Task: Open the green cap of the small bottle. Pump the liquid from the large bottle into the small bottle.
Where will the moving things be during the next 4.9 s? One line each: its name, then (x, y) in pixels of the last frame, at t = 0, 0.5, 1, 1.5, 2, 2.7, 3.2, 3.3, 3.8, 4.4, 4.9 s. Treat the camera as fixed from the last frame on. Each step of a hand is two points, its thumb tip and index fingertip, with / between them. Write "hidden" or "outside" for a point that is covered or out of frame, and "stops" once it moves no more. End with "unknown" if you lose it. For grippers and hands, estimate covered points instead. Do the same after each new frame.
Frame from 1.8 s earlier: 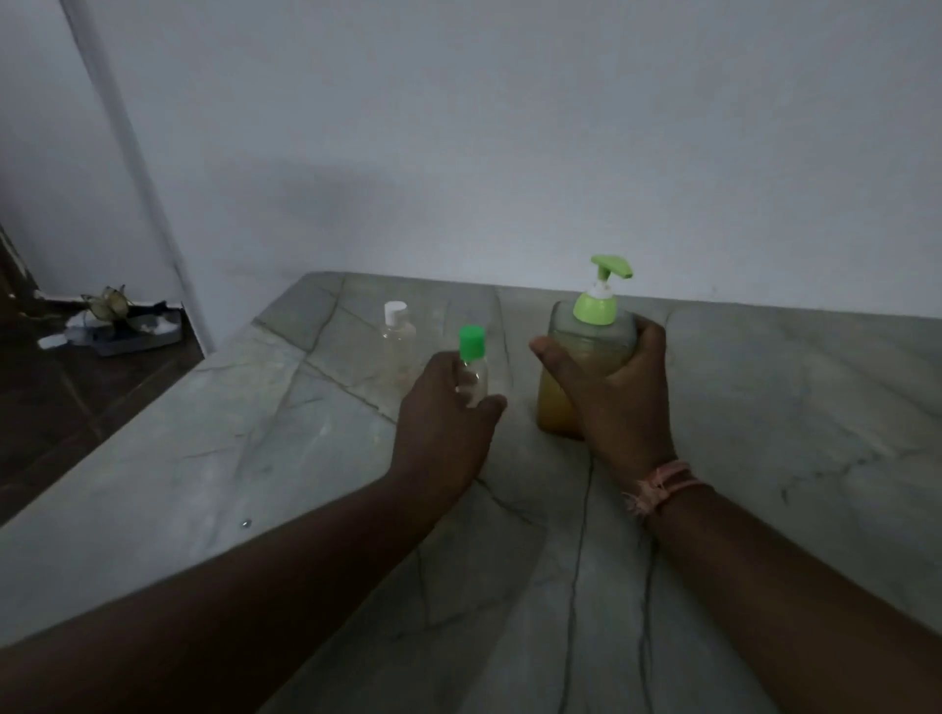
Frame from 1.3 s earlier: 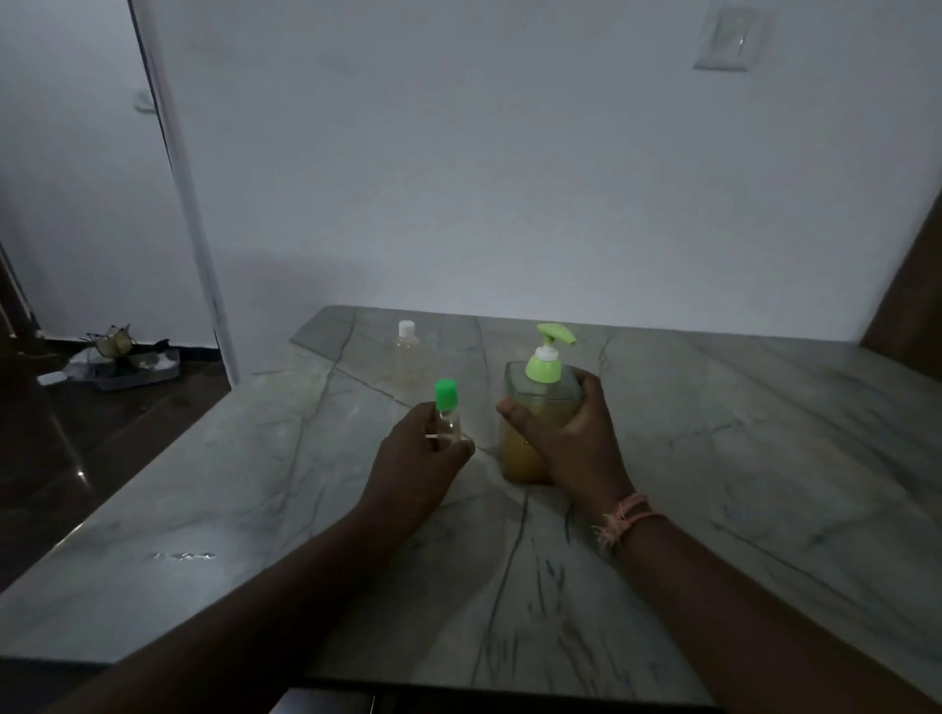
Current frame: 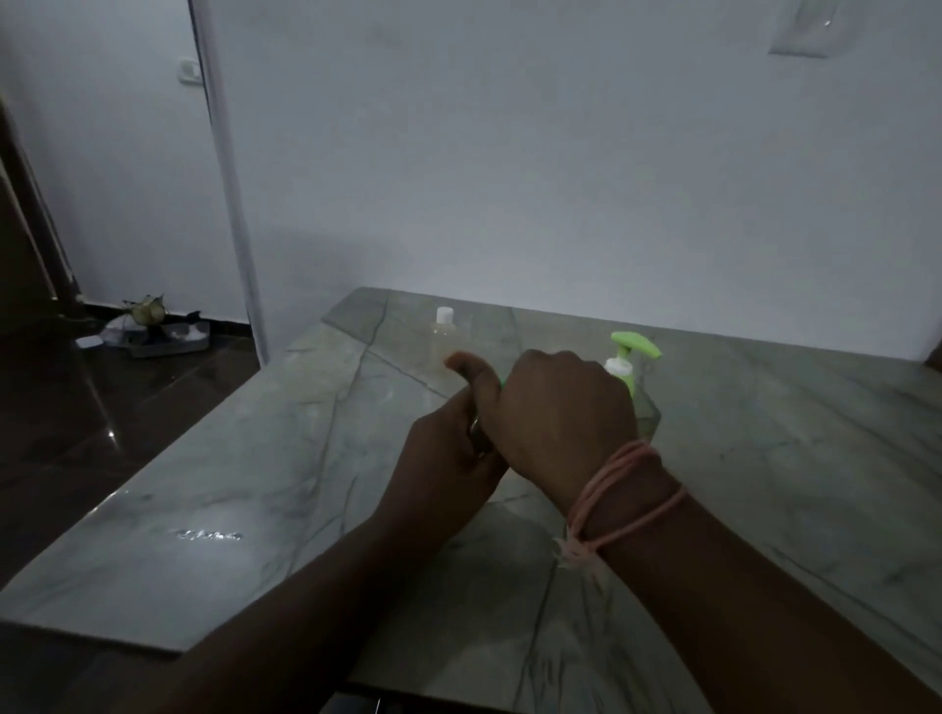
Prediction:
small clear bottle: (478, 437) (447, 432) (420, 428) (398, 436) (394, 428) (376, 416) (398, 430) (402, 432) (417, 438) (427, 442) (472, 412)
green bottle cap: hidden hidden (426, 394) (413, 385) (439, 361) (424, 430) (441, 427) stops
large bottle with green pump: (636, 412) (636, 412) (636, 412) (636, 412) (636, 412) (636, 412) (636, 412) (636, 412) (599, 445) (593, 457) (571, 449)
left hand: (514, 438)/(510, 423) (506, 465)/(495, 475) (469, 457)/(459, 447) (457, 457)/(439, 458) (438, 430)/(424, 440) (399, 411)/(403, 398) (421, 428)/(429, 415) (427, 425)/(432, 416) (447, 441)/(445, 426) (450, 450)/(451, 426) (496, 423)/(495, 388)
right hand: (451, 351)/(525, 393) (413, 352)/(485, 402) (396, 348)/(465, 400) (396, 386)/(395, 358) (435, 376)/(418, 352) (419, 411)/(438, 390) (603, 280)/(597, 310) (656, 274)/(614, 302) (676, 355)/(617, 371) (651, 315)/(567, 381) (645, 307)/(567, 360)

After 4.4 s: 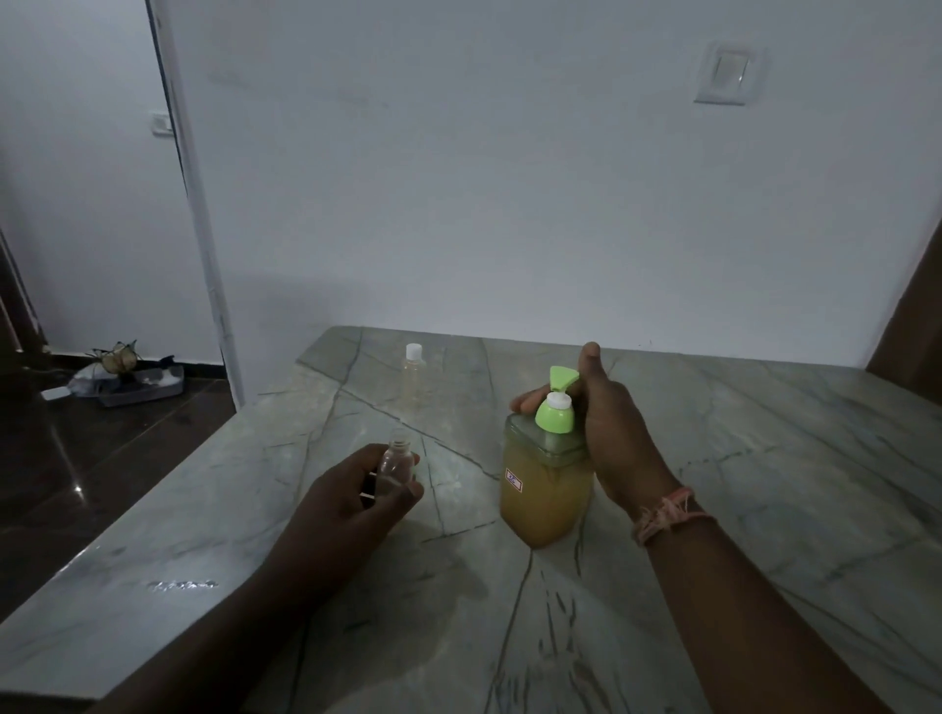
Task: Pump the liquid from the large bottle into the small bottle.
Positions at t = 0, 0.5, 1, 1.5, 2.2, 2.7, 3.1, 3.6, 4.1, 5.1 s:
small clear bottle: (393, 476) (432, 444) (466, 437) (474, 420) (472, 413) (478, 421) stops
large bottle with green pump: (546, 480) (527, 474) stops
left hand: (415, 483)/(417, 459) (454, 454)/(455, 420) (492, 449)/(489, 416) (497, 431)/(495, 395) (480, 414)/(501, 394) (471, 415)/(498, 404) (469, 416)/(494, 398) (463, 422)/(494, 404) (471, 424)/(496, 425) (460, 417)/(492, 421)
right hand: (591, 346)/(523, 410) (584, 339)/(522, 389) (559, 270)/(511, 350) (507, 286)/(494, 373) (519, 317)/(505, 323) (495, 315)/(503, 368) (506, 329)/(499, 329) (506, 327)/(499, 334) (500, 315)/(506, 359) (498, 304)/(502, 355)

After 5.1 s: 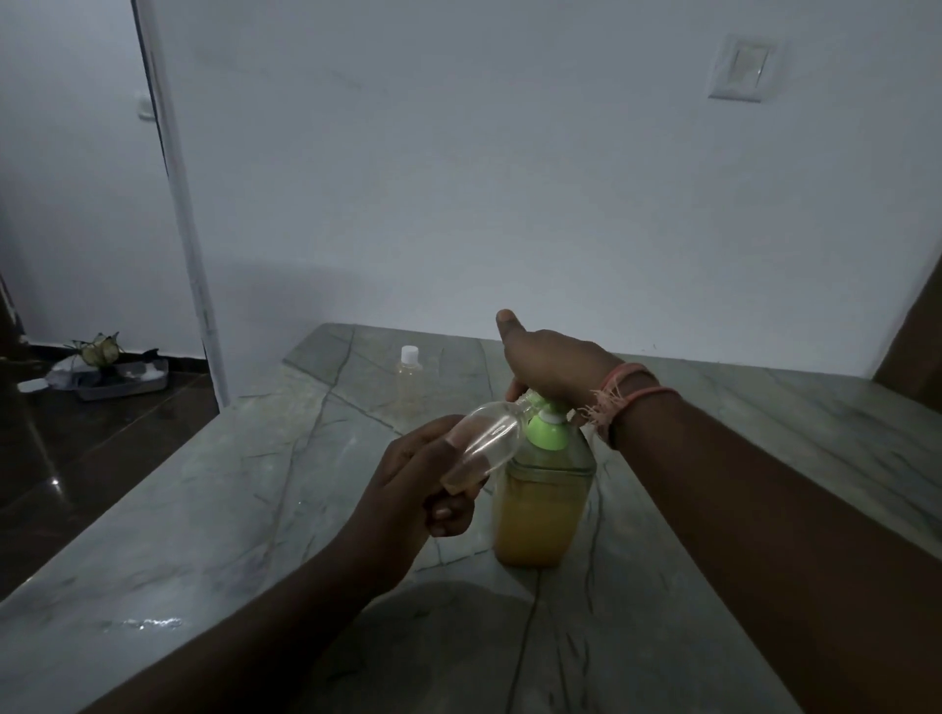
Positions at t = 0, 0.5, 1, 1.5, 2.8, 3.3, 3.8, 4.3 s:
left hand: (465, 434)/(499, 438) (464, 432)/(493, 416) (467, 433)/(496, 431) (462, 430)/(496, 423) (452, 427)/(486, 462) (453, 426)/(487, 456) (451, 424)/(495, 436) (449, 423)/(496, 434)
right hand: (507, 306)/(508, 362) (513, 296)/(506, 386) (539, 349)/(529, 333) (530, 343)/(510, 348) (528, 337)/(503, 365) (519, 328)/(531, 360) (509, 327)/(538, 365) (507, 317)/(534, 367)

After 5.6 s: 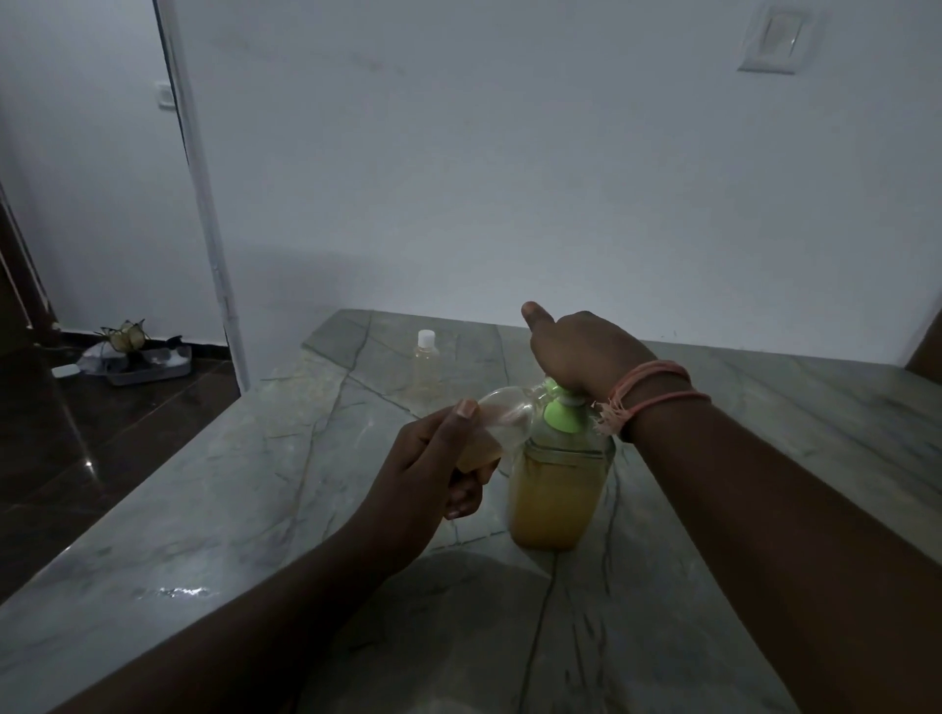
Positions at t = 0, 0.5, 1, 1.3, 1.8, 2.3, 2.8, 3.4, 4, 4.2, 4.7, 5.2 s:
left hand: (469, 407)/(508, 421) (468, 406)/(513, 411) (468, 406)/(510, 412) (468, 407)/(506, 417) (469, 406)/(507, 428) (469, 407)/(512, 419) (468, 407)/(507, 411) (468, 405)/(504, 425) (469, 405)/(503, 436) (465, 402)/(501, 446) (448, 394)/(502, 398) (461, 401)/(506, 407)
right hand: (539, 312)/(530, 343) (535, 310)/(536, 334) (525, 314)/(545, 358) (543, 316)/(537, 333) (529, 309)/(556, 351) (540, 306)/(529, 336) (526, 308)/(550, 338) (543, 311)/(534, 331) (530, 308)/(549, 345) (532, 307)/(537, 336) (542, 316)/(527, 328) (550, 318)/(538, 329)

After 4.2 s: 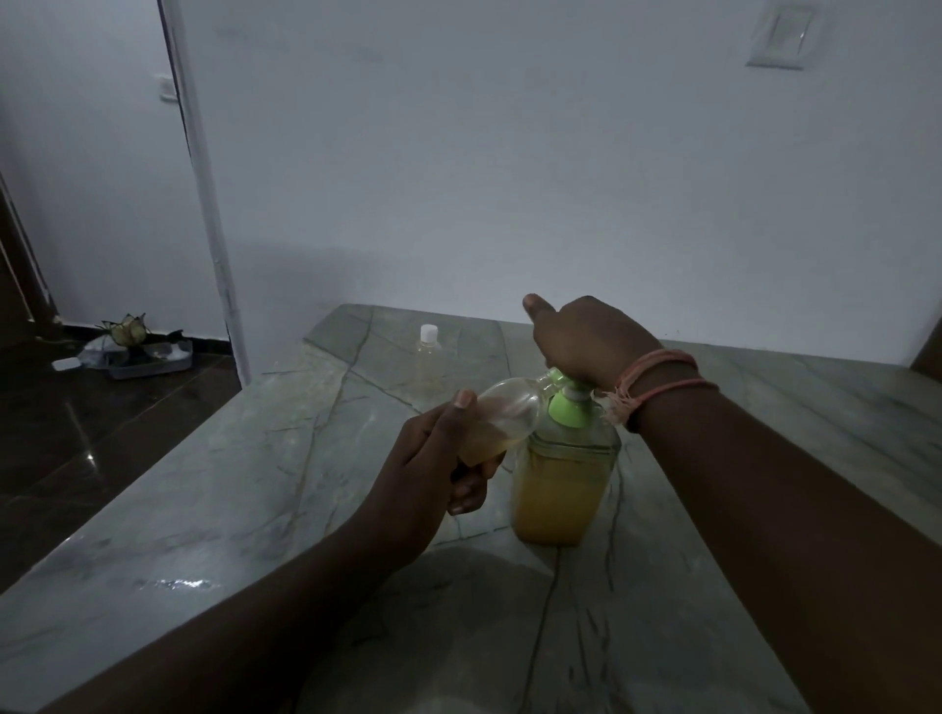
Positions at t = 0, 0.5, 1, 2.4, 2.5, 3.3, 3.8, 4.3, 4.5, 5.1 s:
left hand: (468, 396)/(504, 441) (452, 388)/(505, 393) (464, 395)/(510, 401) (461, 393)/(502, 414) stops
right hand: (536, 302)/(540, 331) (546, 311)/(530, 324) (554, 313)/(542, 325) (552, 317)/(535, 330) (544, 311)/(530, 336) (536, 320)/(561, 360) (530, 315)/(559, 353) (534, 314)/(562, 351) (544, 320)/(561, 359) (538, 315)/(560, 340)

